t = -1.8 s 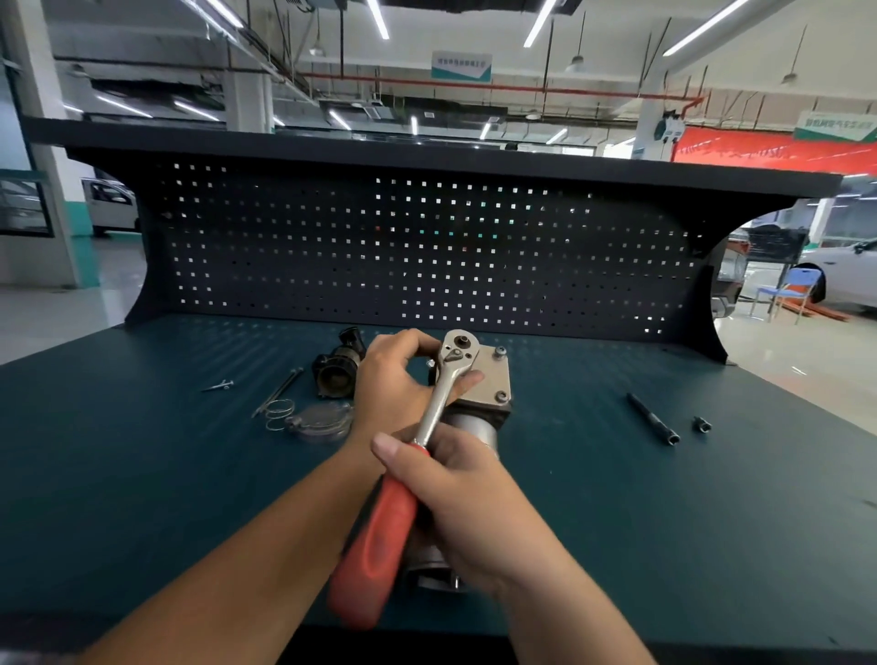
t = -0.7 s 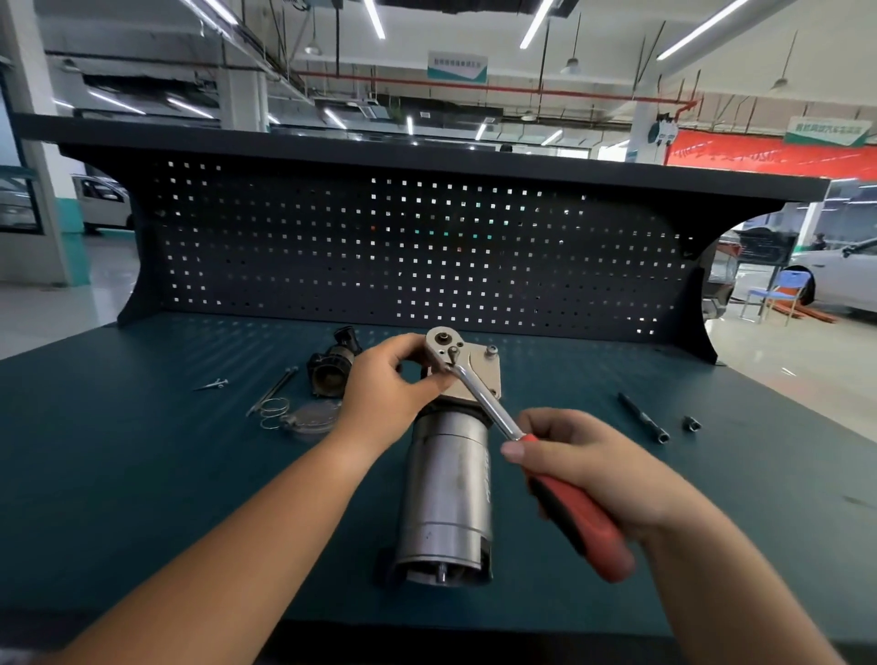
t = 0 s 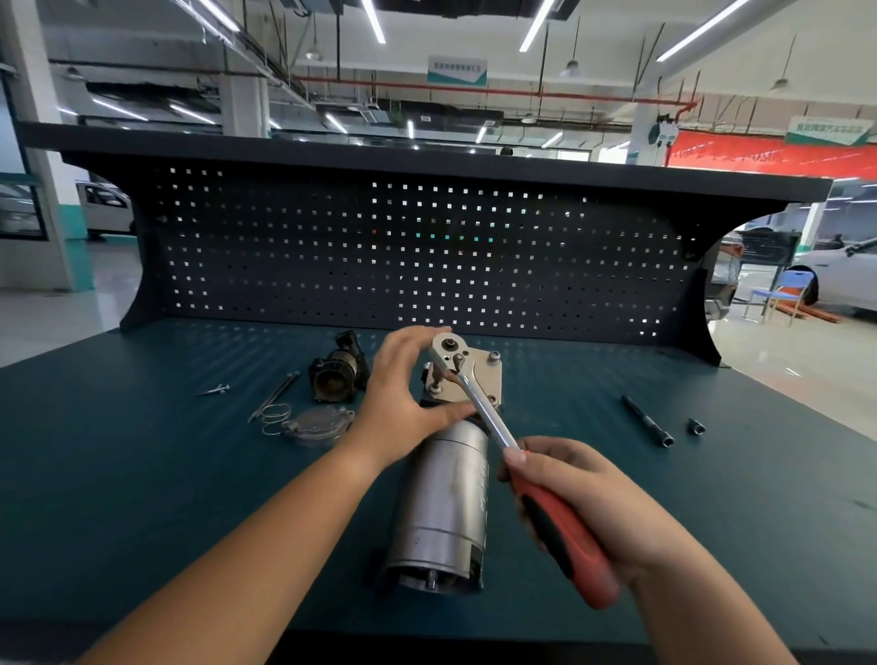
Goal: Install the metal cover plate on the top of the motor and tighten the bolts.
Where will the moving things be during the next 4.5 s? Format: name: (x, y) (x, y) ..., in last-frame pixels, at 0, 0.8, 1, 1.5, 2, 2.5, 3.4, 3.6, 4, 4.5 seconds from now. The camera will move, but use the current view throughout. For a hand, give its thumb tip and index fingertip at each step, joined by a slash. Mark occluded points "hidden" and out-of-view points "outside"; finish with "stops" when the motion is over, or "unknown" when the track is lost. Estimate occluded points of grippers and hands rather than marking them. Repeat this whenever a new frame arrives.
ratchet wrench with red handle: (511, 448) (487, 456) (486, 459) (528, 424) (540, 364) (529, 375) (541, 329) (538, 319) (534, 320) (549, 340)
left hand: (472, 400)/(452, 331) (464, 412)/(450, 366) (463, 413)/(448, 365) (470, 405)/(440, 346) (446, 347)/(439, 315) (447, 350)/(448, 338) (445, 345)/(446, 337) (449, 347)/(445, 341) (455, 338)/(447, 326) (460, 321)/(459, 310)
right hand: (494, 470)/(500, 487) (479, 464)/(462, 482) (470, 471)/(456, 494) (518, 412)/(508, 455) (529, 349)/(519, 389) (518, 361)/(510, 399) (525, 322)/(543, 367) (528, 315)/(548, 346) (526, 314)/(555, 345) (525, 342)/(550, 355)

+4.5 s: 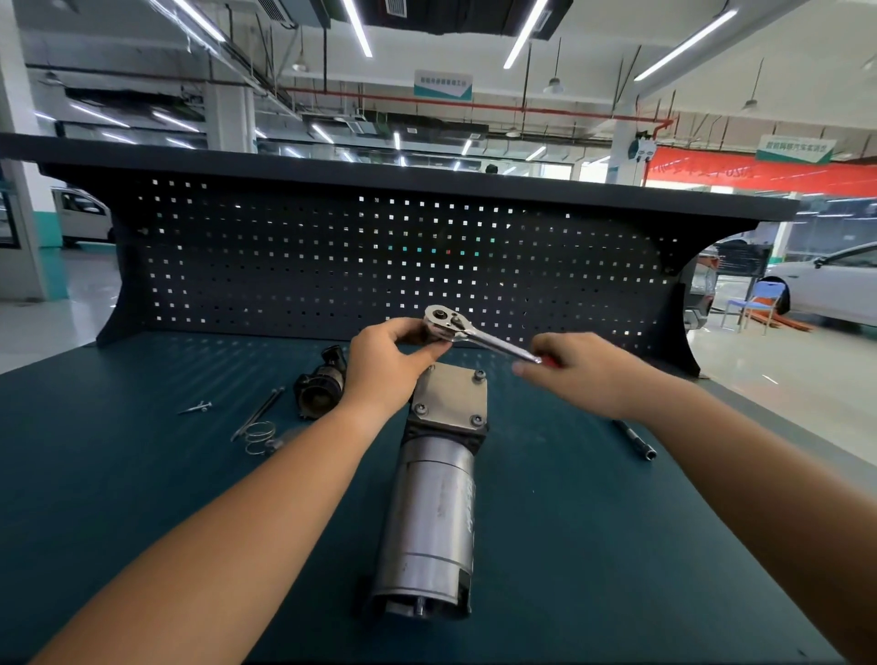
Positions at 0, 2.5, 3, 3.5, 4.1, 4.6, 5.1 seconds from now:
ratchet wrench with red handle: (534, 359) (540, 352) (433, 413) (455, 403) (529, 381) (411, 406) (451, 401)
right hand: (510, 361)/(536, 374) (581, 359)/(583, 330) (360, 473)/(373, 422) (421, 461)/(455, 414) (545, 408)/(550, 370) (333, 466)/(355, 420) (403, 449)/(434, 397)

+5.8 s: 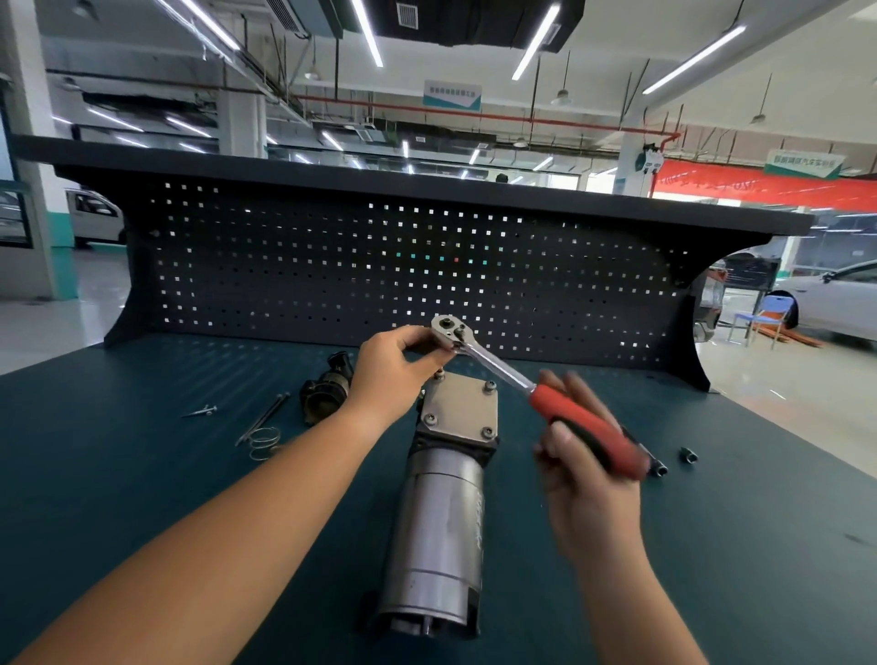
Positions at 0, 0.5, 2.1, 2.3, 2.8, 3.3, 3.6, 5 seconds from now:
ratchet wrench with red handle: (534, 392) (421, 412) (445, 418) (537, 386) (551, 374) (432, 425) (476, 425) (452, 422)
left hand: (452, 347)/(455, 344) (470, 349)/(443, 351) (458, 344)/(443, 350) (456, 346)/(447, 345) (450, 347)/(455, 340) (471, 345)/(453, 351) (461, 352)/(447, 352) (463, 352)/(458, 344)
right hand: (544, 430)/(559, 381) (340, 451)/(372, 409) (387, 487)/(439, 414) (583, 396)/(598, 389) (592, 390)/(594, 371) (355, 504)/(409, 429) (438, 498)/(471, 442) (398, 509)/(461, 428)

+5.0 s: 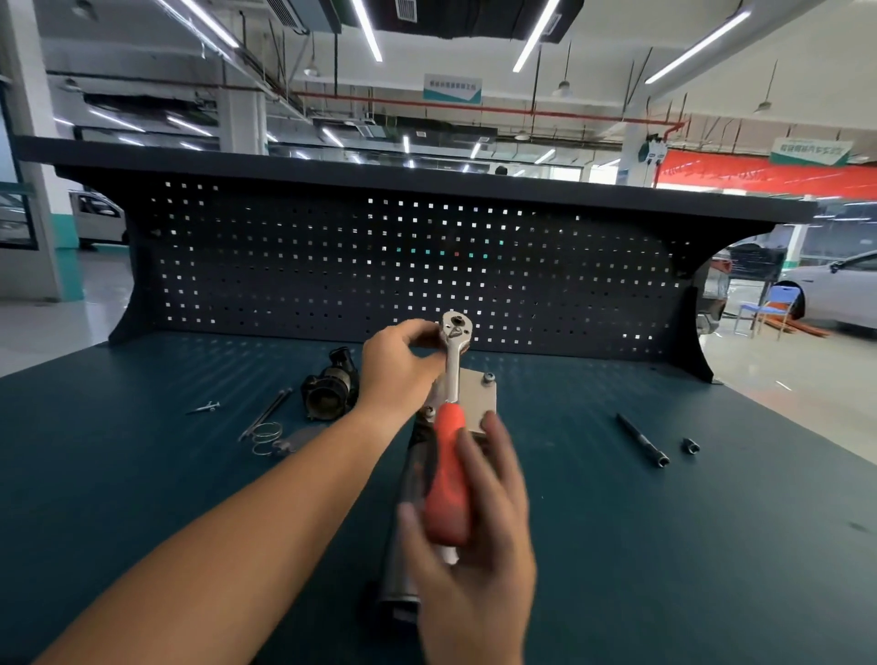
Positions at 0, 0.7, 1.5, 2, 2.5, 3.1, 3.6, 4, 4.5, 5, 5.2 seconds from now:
ratchet wrench with red handle: (449, 414) (539, 383) (542, 382) (549, 364) (431, 423) (550, 360) (548, 389) (484, 412) (475, 408) (546, 347) (543, 399)
left hand: (461, 344)/(456, 337) (452, 341)/(456, 333) (453, 343)/(449, 343) (452, 344)/(451, 336) (456, 342)/(443, 338) (457, 341)/(446, 342) (458, 359)/(449, 352) (449, 369)/(446, 349) (448, 343)/(444, 340) (454, 346)/(445, 341) (454, 356)/(452, 342)
right hand: (396, 500)/(457, 419) (577, 414)/(601, 408) (584, 407)/(593, 387) (590, 381)/(602, 364) (371, 512)/(415, 431) (598, 385)/(592, 354) (555, 424)/(574, 406) (440, 453)/(451, 448) (444, 451)/(451, 442) (558, 362)/(558, 355) (535, 430)/(556, 430)

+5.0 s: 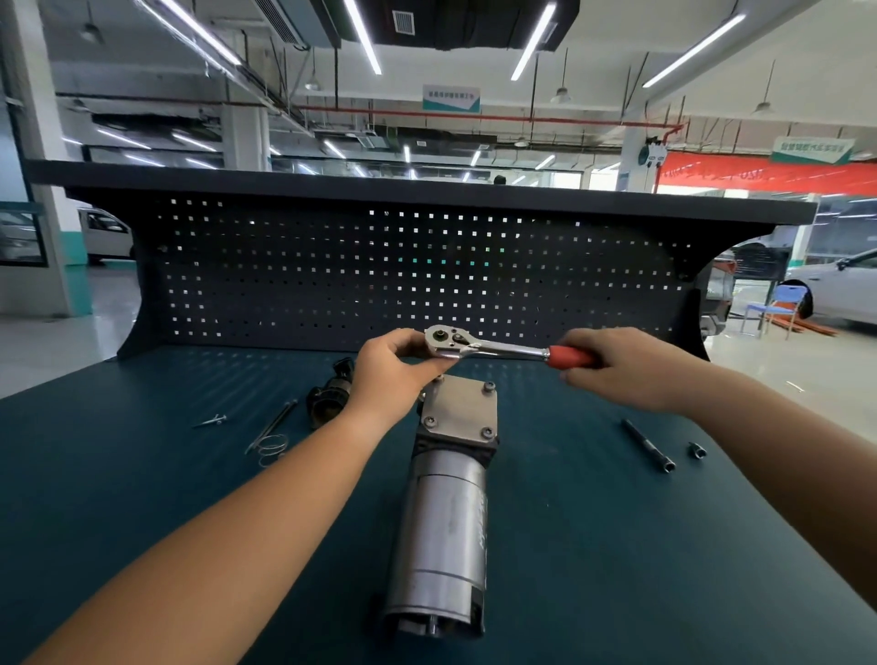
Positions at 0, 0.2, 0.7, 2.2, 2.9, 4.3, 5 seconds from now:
ratchet wrench with red handle: (547, 355) (544, 408) (431, 426) (421, 424) (546, 373) (547, 377) (411, 415)
right hand: (559, 371)/(559, 363) (537, 439)/(559, 438) (382, 428)/(383, 452) (356, 438)/(367, 449) (555, 392)/(556, 376) (554, 399)/(555, 401) (359, 412)/(346, 435)

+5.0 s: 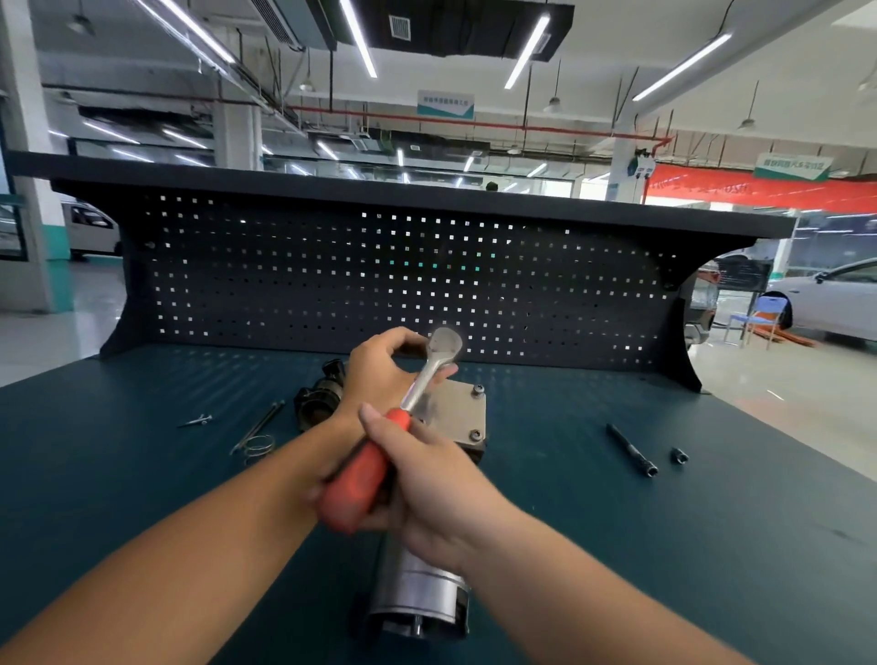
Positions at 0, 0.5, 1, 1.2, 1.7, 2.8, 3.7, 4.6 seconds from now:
ratchet wrench with red handle: (399, 415) (489, 430) (521, 406) (475, 434) (415, 430) (406, 436) (526, 402) (477, 444)
right hand: (347, 411)/(334, 434) (476, 464)/(477, 462) (524, 416)/(520, 430) (462, 458)/(450, 462) (371, 439)/(368, 461) (373, 453)/(357, 482) (518, 397)/(529, 434) (451, 449)/(454, 491)

